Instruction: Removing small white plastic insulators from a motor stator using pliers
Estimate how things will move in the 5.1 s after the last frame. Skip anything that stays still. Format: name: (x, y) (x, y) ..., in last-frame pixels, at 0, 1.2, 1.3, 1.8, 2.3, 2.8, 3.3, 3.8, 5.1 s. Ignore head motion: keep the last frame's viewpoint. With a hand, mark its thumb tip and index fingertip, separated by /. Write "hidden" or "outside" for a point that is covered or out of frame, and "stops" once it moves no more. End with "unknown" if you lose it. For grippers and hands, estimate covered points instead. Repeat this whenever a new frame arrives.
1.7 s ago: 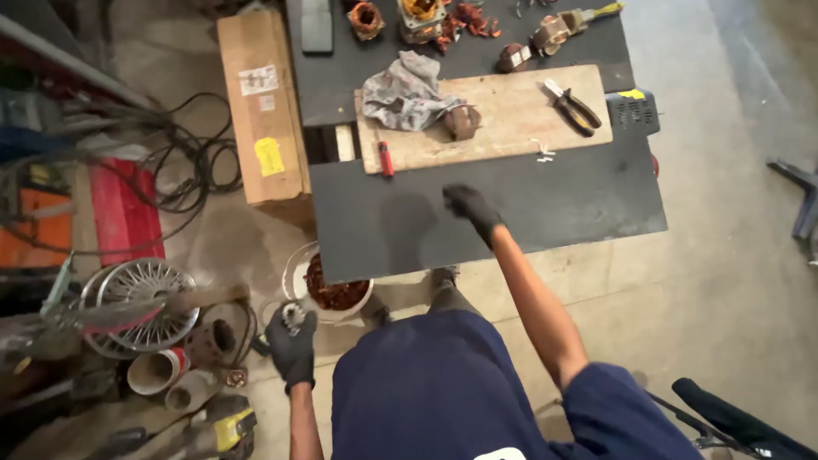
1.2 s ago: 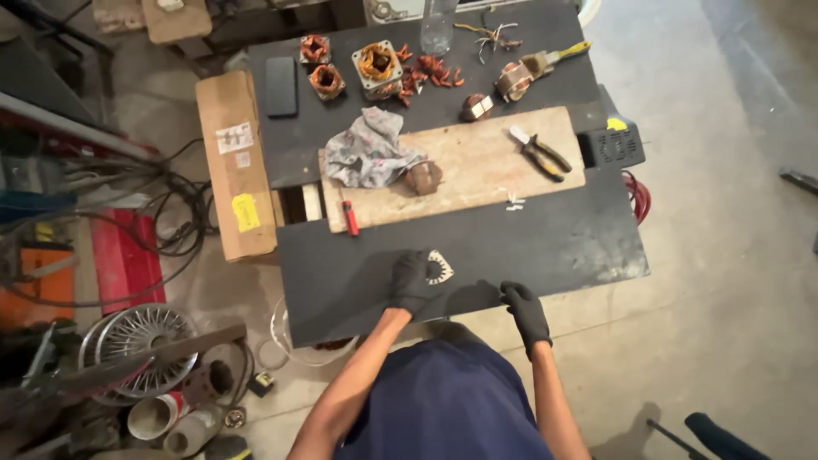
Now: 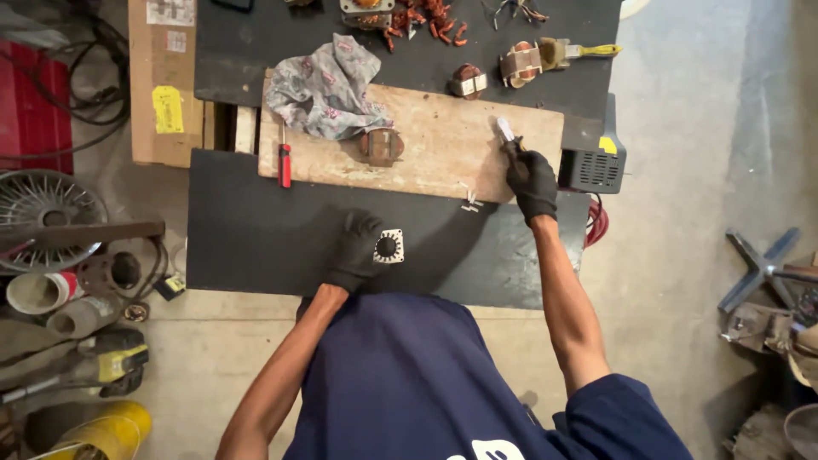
square slotted metal motor stator: (389, 247) (280, 312) (268, 312) (242, 281) (253, 319) (268, 306) (293, 290) (264, 250) (300, 240)
cutting pliers with black and yellow handles: (515, 152) (300, 263) (292, 250) (358, 294) (357, 341) (361, 329) (367, 321) (385, 326) (398, 287)
left hand: (390, 227)/(382, 227) (303, 339)/(295, 258) (282, 351)/(284, 249) (204, 246)/(231, 226) (214, 315)/(274, 265) (266, 285)/(302, 261) (271, 262)/(311, 237) (251, 230)/(295, 206) (257, 216)/(313, 195)
right hand: (507, 166)/(518, 153) (297, 293)/(294, 326) (277, 307)/(279, 326) (326, 316)/(338, 300) (381, 369)/(359, 365) (376, 358)/(360, 348) (388, 344)/(379, 343) (397, 347)/(393, 340) (423, 315)/(390, 287)

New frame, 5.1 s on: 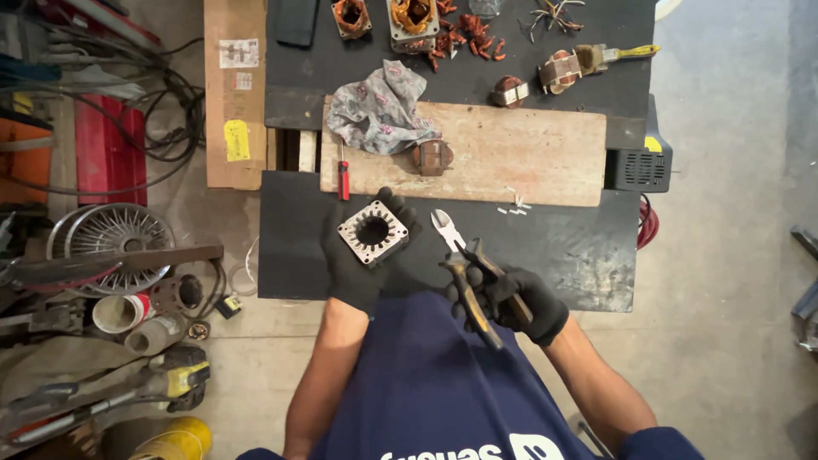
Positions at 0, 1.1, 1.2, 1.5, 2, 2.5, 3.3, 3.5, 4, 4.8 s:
square slotted metal motor stator: (373, 233) (391, 275) (393, 278) (404, 289) (407, 290) (410, 279) (419, 286) (395, 260) (397, 252) (408, 258)
cutting pliers with black and yellow handles: (470, 268) (451, 325) (453, 326) (454, 334) (453, 335) (454, 333) (457, 322) (450, 316) (458, 314) (456, 324)
left hand: (338, 211)/(382, 192) (347, 274)/(388, 238) (354, 276)/(393, 239) (361, 283)/(399, 246) (406, 268)/(419, 253) (431, 263)/(444, 263) (418, 281)/(451, 261) (411, 254)/(445, 235) (397, 232)/(430, 212) (378, 235)/(409, 213)
right hand: (494, 295)/(460, 270) (462, 375)/(436, 343) (462, 375)/(428, 334) (463, 378)/(430, 341) (460, 371)/(449, 353) (459, 366)/(446, 355) (456, 316)/(439, 315) (453, 351)/(431, 317) (479, 354)/(449, 336) (458, 368)/(440, 347)

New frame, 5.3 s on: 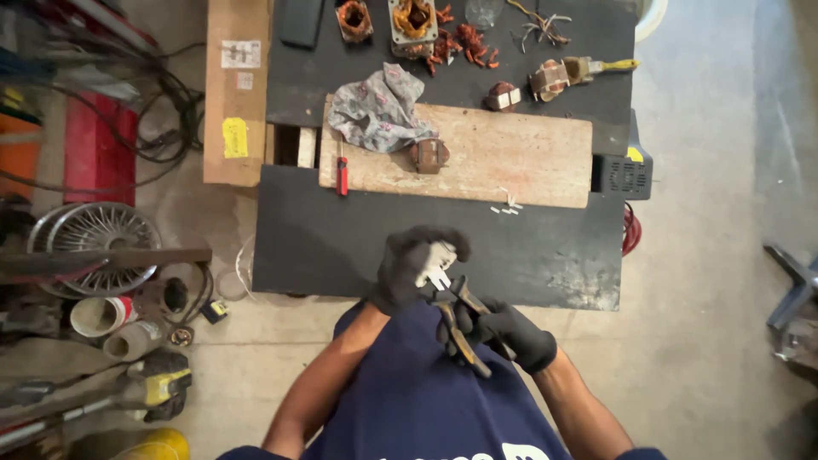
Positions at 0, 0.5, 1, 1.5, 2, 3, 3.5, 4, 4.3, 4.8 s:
square slotted metal motor stator: (436, 262) (399, 238) (406, 241) (412, 232) (407, 223) (421, 223) (409, 227) (414, 233) (437, 248) (418, 240)
cutting pliers with black and yellow handles: (458, 310) (459, 302) (460, 297) (461, 288) (462, 277) (465, 269) (473, 284) (476, 277) (468, 281) (481, 282)
left hand: (424, 249)/(446, 235) (376, 213)/(404, 194) (400, 209)/(421, 201) (392, 199)/(414, 189) (397, 192)/(420, 181) (411, 192)/(433, 192) (420, 190)/(437, 201) (437, 190)/(447, 212) (432, 208)/(451, 210) (423, 202)/(436, 209)
right hand: (454, 349)/(430, 319) (485, 338)/(452, 325) (473, 323)/(448, 301) (479, 314)/(468, 304) (480, 308)/(457, 300) (484, 299)/(469, 293) (500, 312)/(476, 305) (494, 303)/(478, 295) (483, 295)/(464, 289) (502, 305)/(480, 300)

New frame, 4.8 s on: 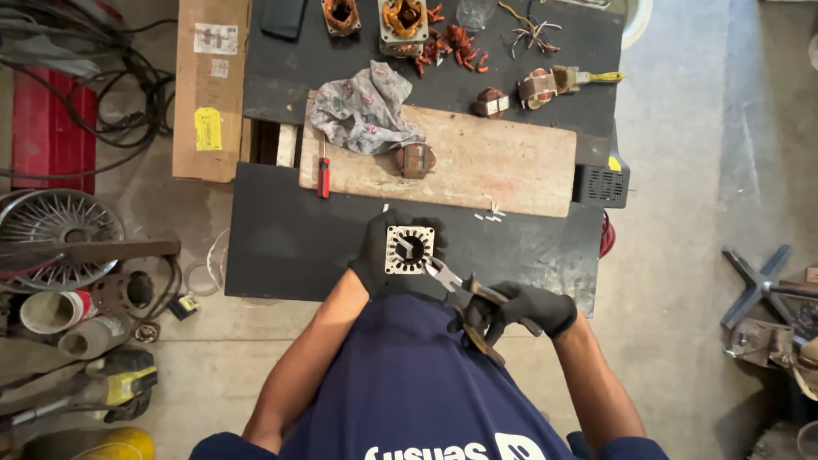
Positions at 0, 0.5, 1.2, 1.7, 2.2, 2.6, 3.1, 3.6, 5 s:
square slotted metal motor stator: (409, 250) (411, 259) (412, 271) (412, 272) (414, 272) (427, 278) (407, 274) (412, 277) (414, 278)
cutting pliers with black and yellow handles: (472, 299) (470, 298) (476, 306) (479, 297) (480, 292) (469, 294) (486, 291) (479, 284) (474, 287)
left hand: (417, 212)/(429, 220) (414, 223)/(415, 237) (424, 236)/(448, 258) (426, 239)/(446, 256) (431, 244)/(448, 256) (459, 255)/(461, 289) (447, 251)/(451, 280) (377, 261)/(384, 281) (441, 254)/(452, 268)
right hand: (492, 325)/(469, 317) (496, 319)/(475, 312) (492, 326)/(472, 326) (501, 315)/(486, 317) (502, 308)/(489, 312) (487, 313)/(473, 318) (507, 303)/(490, 310) (499, 294)/(490, 300) (492, 295)/(488, 298)

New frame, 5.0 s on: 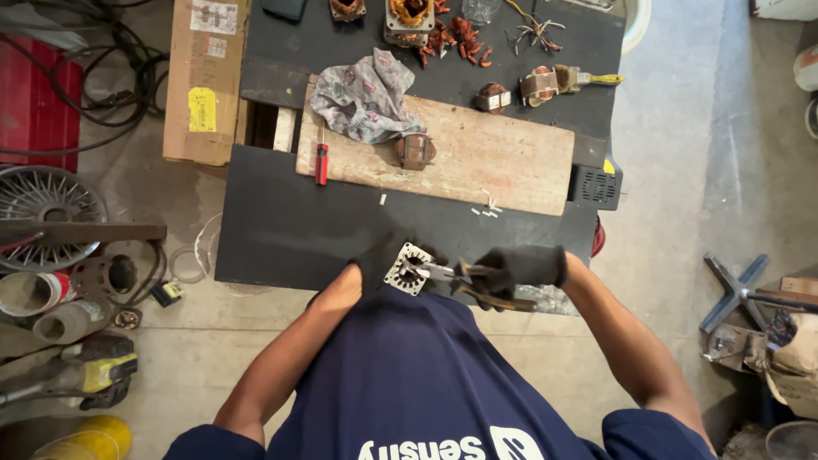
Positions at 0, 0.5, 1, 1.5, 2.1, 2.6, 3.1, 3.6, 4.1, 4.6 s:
square slotted metal motor stator: (409, 270) (389, 225) (383, 190) (394, 206) (389, 206) (398, 226) (401, 214) (398, 218) (394, 216) (392, 210)
cutting pliers with black and yellow handles: (469, 280) (458, 269) (433, 277) (416, 288) (421, 276) (439, 276) (418, 298) (412, 299) (414, 303) (407, 291)
left hand: (437, 246)/(447, 260) (392, 190)/(420, 193) (332, 169)/(368, 143) (345, 174)/(384, 159) (354, 186)/(393, 161) (382, 203)/(421, 192) (371, 176)/(399, 172) (361, 199)/(394, 169) (362, 195)/(389, 165) (354, 183)/(387, 161)
right hand: (487, 288)/(483, 292) (479, 293)/(458, 283) (441, 304)/(417, 298) (428, 331)/(404, 299) (432, 302)/(414, 295) (454, 296)/(434, 295) (436, 344)/(411, 317) (437, 349)/(405, 309) (433, 348)/(414, 320) (428, 333)/(410, 311)

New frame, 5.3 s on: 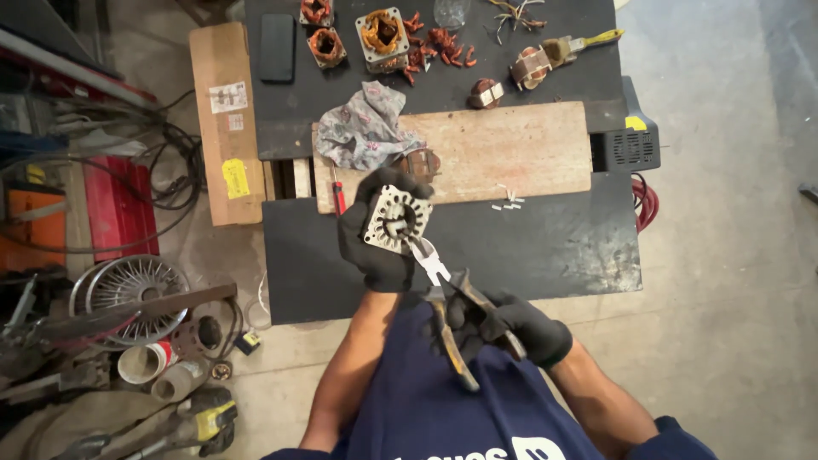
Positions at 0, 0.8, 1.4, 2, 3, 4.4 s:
square slotted metal motor stator: (397, 221) (421, 318) (432, 325) (433, 325) (437, 326) (438, 319)
cutting pliers with black and yellow handles: (450, 293) (510, 311) (513, 313) (511, 305) (511, 305) (518, 302)
left hand: (354, 195)/(387, 172) (432, 251)/(457, 272) (446, 268)/(467, 310) (451, 271)/(468, 320) (456, 278)/(470, 309) (450, 264)/(472, 316)
right hand: (466, 340)/(433, 308) (545, 324)/(523, 329) (537, 308)/(526, 322) (527, 305)/(522, 315) (531, 304)/(529, 313) (544, 286)/(532, 296)

